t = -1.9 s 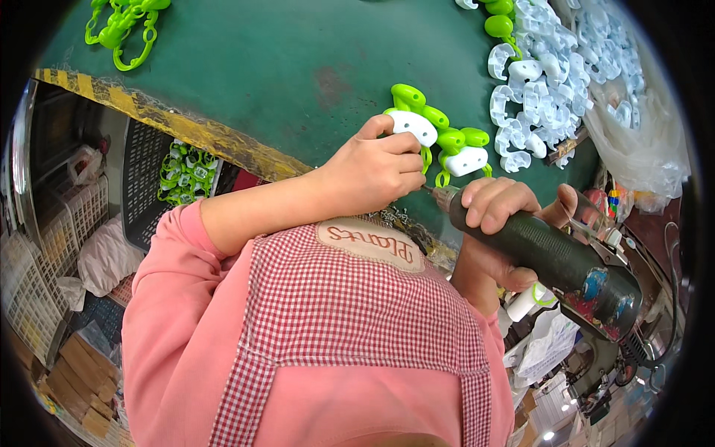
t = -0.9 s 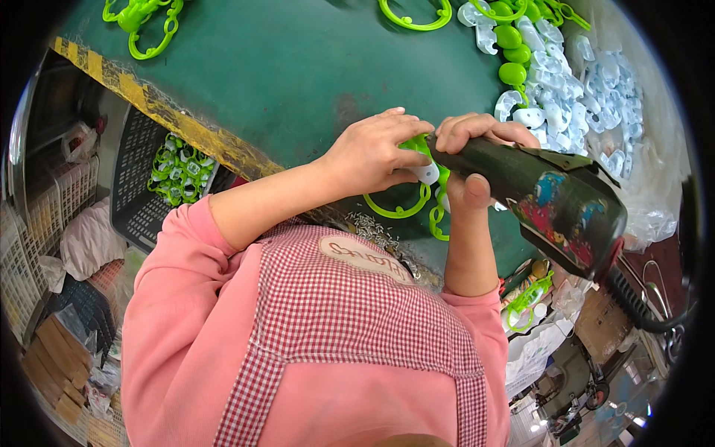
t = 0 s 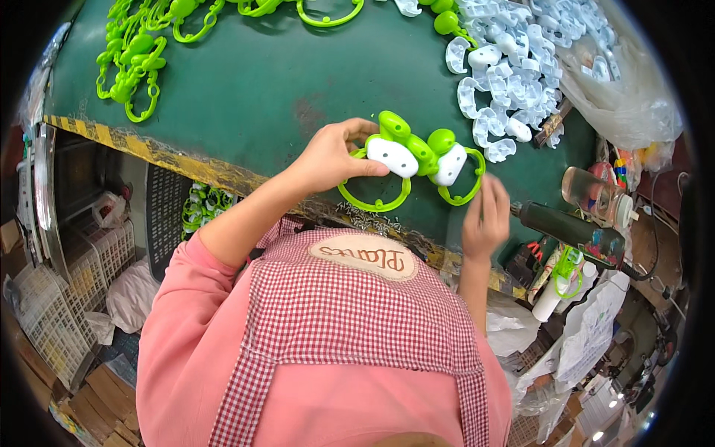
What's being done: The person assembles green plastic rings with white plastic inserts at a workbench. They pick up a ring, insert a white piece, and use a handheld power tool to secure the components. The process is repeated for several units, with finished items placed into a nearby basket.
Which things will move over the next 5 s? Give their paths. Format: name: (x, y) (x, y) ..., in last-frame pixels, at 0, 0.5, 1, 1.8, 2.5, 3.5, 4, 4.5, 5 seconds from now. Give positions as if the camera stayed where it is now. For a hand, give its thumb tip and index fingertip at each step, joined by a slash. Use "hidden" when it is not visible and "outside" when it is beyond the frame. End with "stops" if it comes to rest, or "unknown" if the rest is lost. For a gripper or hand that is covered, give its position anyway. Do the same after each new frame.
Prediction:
green ring toy with white insert: (387, 162) (381, 220) (406, 242) hidden hidden hidden hidden hidden hidden
green ring toy with white insert: (454, 168) (459, 195) (453, 180) hidden hidden hidden hidden hidden hidden
green plastic ring with ears: hidden hidden hidden hidden (373, 96) (410, 127) (371, 114) (441, 79) (446, 97)
left hand: (385, 171)/(376, 131) (382, 206)/(392, 189) (400, 223)/(418, 211) (257, 77)/(261, 53) (358, 136)/(373, 106) (372, 126)/(379, 105) (369, 121)/(355, 102) (256, 170)/(239, 177) (290, 154)/(286, 157)
right hand: (484, 196)/(503, 181) (471, 177)/(481, 166) (430, 148)/(432, 135) (393, 113)/(388, 108) (417, 90)/(407, 61) (457, 105)/(458, 80) (415, 100)/(424, 82) (446, 82)/(458, 75) (448, 97)/(457, 90)

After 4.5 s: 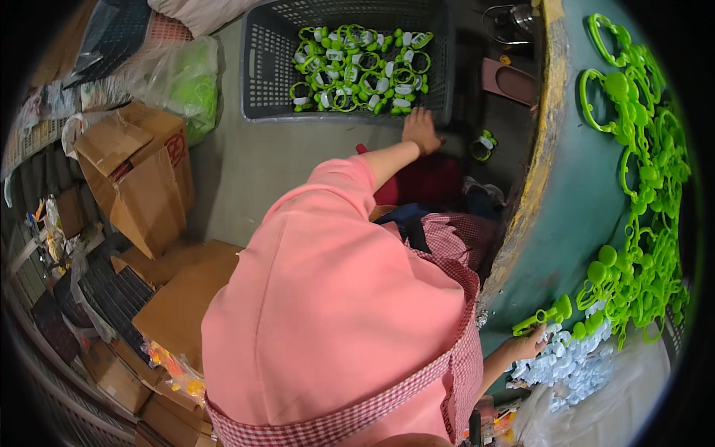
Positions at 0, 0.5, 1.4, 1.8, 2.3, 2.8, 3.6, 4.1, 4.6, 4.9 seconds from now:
green plastic ring with ears: (544, 316) (534, 322) (538, 325) (530, 340) (526, 351) (526, 349) (528, 349) (526, 344) (526, 338) (526, 334)
white plastic back shell: hidden hidden (525, 352) (520, 335) (517, 334) (511, 333) (529, 338) (529, 335) (529, 331) (528, 326)
left hand: (446, 139)/(430, 114) (461, 169)/(450, 156) (552, 304)/(543, 308) (549, 321)/(544, 318) (543, 334)/(539, 329) (544, 331)/(540, 326) (542, 339)/(548, 322) (537, 339)/(533, 326) (536, 331)/(535, 320) (536, 325)/(533, 316)
right hand: (544, 324)/(546, 326) (535, 326)/(537, 326) (513, 347)/(520, 352) (508, 336)/(524, 336) (513, 343)/(522, 335) (507, 331)/(518, 331) (522, 356)/(529, 342) (522, 347)/(528, 338) (525, 345)/(526, 332) (524, 346)/(528, 345)

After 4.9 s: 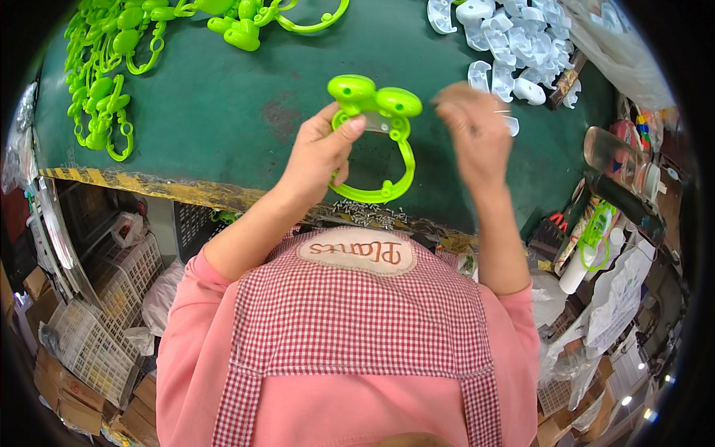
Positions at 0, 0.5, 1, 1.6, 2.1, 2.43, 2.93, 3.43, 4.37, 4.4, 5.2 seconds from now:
green plastic ring with ears: (372, 140) (355, 139) (365, 141) (370, 143) (251, 125) (233, 123) stops
green plastic ring with ears: (298, 13) (298, 13) (298, 13) (298, 13) (298, 13) (310, 27) (388, 105) (409, 134) (377, 130) (382, 132) (398, 127)
white plastic back shell: (375, 122) (353, 119) (364, 124) hidden hidden hidden hidden hidden hidden hidden hidden
white plastic cover with holes: (478, 76) (421, 115) (434, 102) (370, 142) (247, 107) (230, 107) stops
white plastic back shell: (511, 125) (511, 125) (511, 125) (511, 125) (511, 125) (511, 125) (511, 125) (462, 127) (439, 100) (441, 102) (403, 118)
left hand: (359, 117)/(367, 107) (331, 116)/(344, 101) (334, 114)/(353, 104) (367, 138)/(364, 108) (242, 104)/(242, 97) (233, 104)/(235, 80) (371, 83)/(382, 77) (393, 110)/(398, 97) (352, 104)/(364, 91) (358, 106)/(368, 92) (386, 114)/(388, 98)
right hand: (445, 103)/(450, 91) (423, 119)/(429, 86) (436, 118)/(449, 86) (383, 154)/(412, 103) (348, 73)/(341, 42) (350, 48)/(355, 36) (419, 141)/(414, 119) (465, 130)/(457, 106) (419, 105)/(432, 85) (419, 108)/(430, 87) (430, 130)/(429, 102)

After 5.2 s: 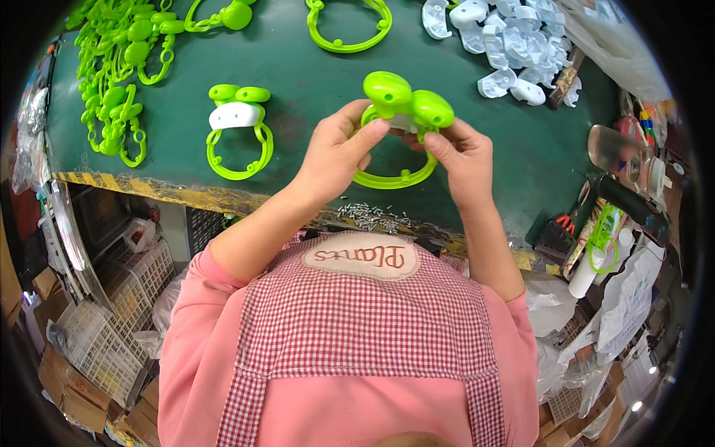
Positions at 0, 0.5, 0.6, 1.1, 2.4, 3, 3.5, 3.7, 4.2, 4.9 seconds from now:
black electric screwdriver: (630, 205) (630, 205) (630, 205) (630, 205) (630, 205) (594, 230) (454, 280) (449, 299) (444, 303) (419, 284)
green plastic ring with ears: (399, 132) (389, 140) (389, 141) (397, 146) (386, 157) (391, 156) (398, 155) stops
white plastic cover with holes: (496, 83) (457, 122) (460, 122) (406, 142) (388, 145) (396, 142) (401, 143) (401, 143) (401, 143) (411, 145)
left hand: (386, 120)/(389, 104) (375, 118)/(382, 111) (375, 118)/(381, 112) (365, 111)/(390, 117) (383, 150)/(372, 137) (384, 142)/(358, 123) (384, 207)/(383, 198) (397, 223)/(398, 213) (398, 218)/(399, 210) (396, 156)/(404, 136)
right hand: (431, 134)/(429, 107) (459, 104)/(463, 90) (469, 107)/(479, 92) (413, 158)/(416, 128) (486, 165)/(501, 155) (584, 224)/(602, 178) (440, 253)/(485, 174) (473, 298)/(533, 188) (468, 305)/(537, 190) (449, 232)/(494, 138)

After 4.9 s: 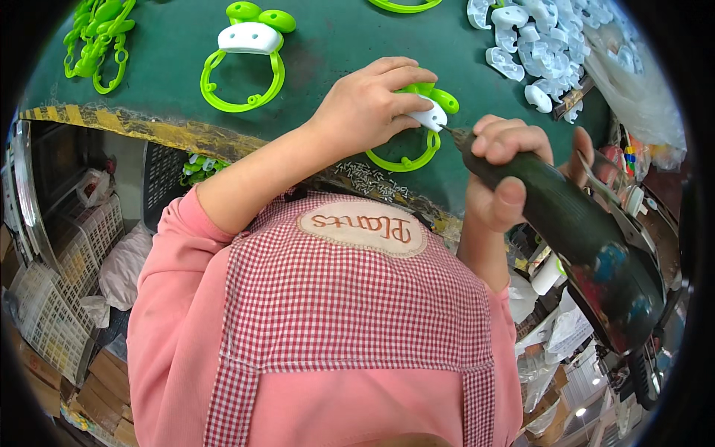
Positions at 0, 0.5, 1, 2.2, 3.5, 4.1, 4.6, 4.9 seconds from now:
black electric screwdriver: (564, 221) (552, 169) (523, 230) (511, 144) (547, 243) (569, 224) (580, 208) (593, 181)
white plastic cover with holes: (429, 114) (429, 114) (420, 110) (415, 112) (427, 113) (427, 113) (429, 118) (431, 120)
left hand: (409, 122)/(425, 104) (414, 120)/(426, 105) (393, 185)/(397, 173) (413, 115)/(423, 96) (414, 178)/(415, 172) (419, 155)/(424, 147) (431, 145)/(443, 127) (424, 125)/(435, 106)
right hand: (507, 195)/(540, 124) (509, 169)/(563, 99) (504, 264)/(551, 146) (442, 141)/(495, 79) (528, 294)/(582, 174) (547, 279)/(605, 166) (570, 251)/(606, 150) (566, 218)/(569, 120)

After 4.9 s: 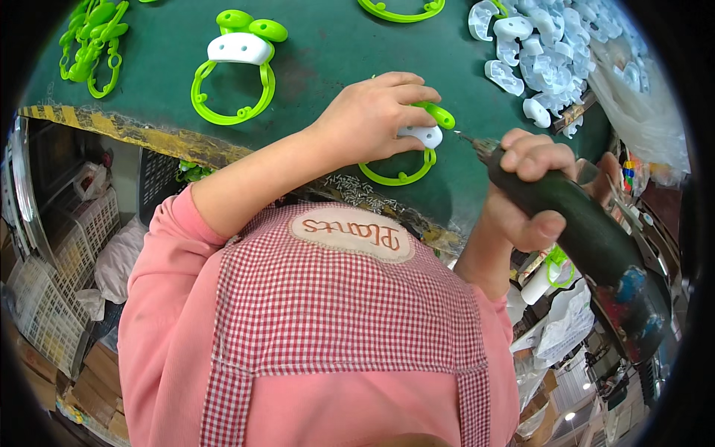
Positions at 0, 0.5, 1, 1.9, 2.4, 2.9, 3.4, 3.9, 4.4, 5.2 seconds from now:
black electric screwdriver: (581, 229) (558, 182) (510, 249) (543, 269) (567, 195) (553, 154) (577, 222) (526, 269) (535, 238) (498, 184)
green plastic ring with ears: (236, 68) (236, 68) (236, 68) (236, 68) (236, 68) (236, 68) (236, 68) (236, 68) (236, 68) (371, 133)
white plastic cover with holes: (239, 48) (239, 48) (239, 48) (239, 48) (239, 48) (239, 48) (239, 48) (239, 48) (239, 48) (382, 117)
left hand: (417, 139)/(429, 121) (418, 142)/(430, 125) (423, 142)/(439, 118) (401, 185)/(411, 166) (410, 140)/(421, 117) (412, 143)/(425, 119) (418, 137)/(429, 114) (386, 205)/(387, 190) (267, 80)/(270, 35) (382, 124)/(389, 102)
right hand: (550, 256)/(567, 149) (490, 167)/(530, 108) (474, 264)/(516, 170) (518, 310)/(586, 188) (511, 193)/(572, 84) (463, 152)/(490, 71) (551, 232)/(575, 116) (491, 304)/(547, 176) (522, 299)/(585, 144) (413, 183)/(482, 79)

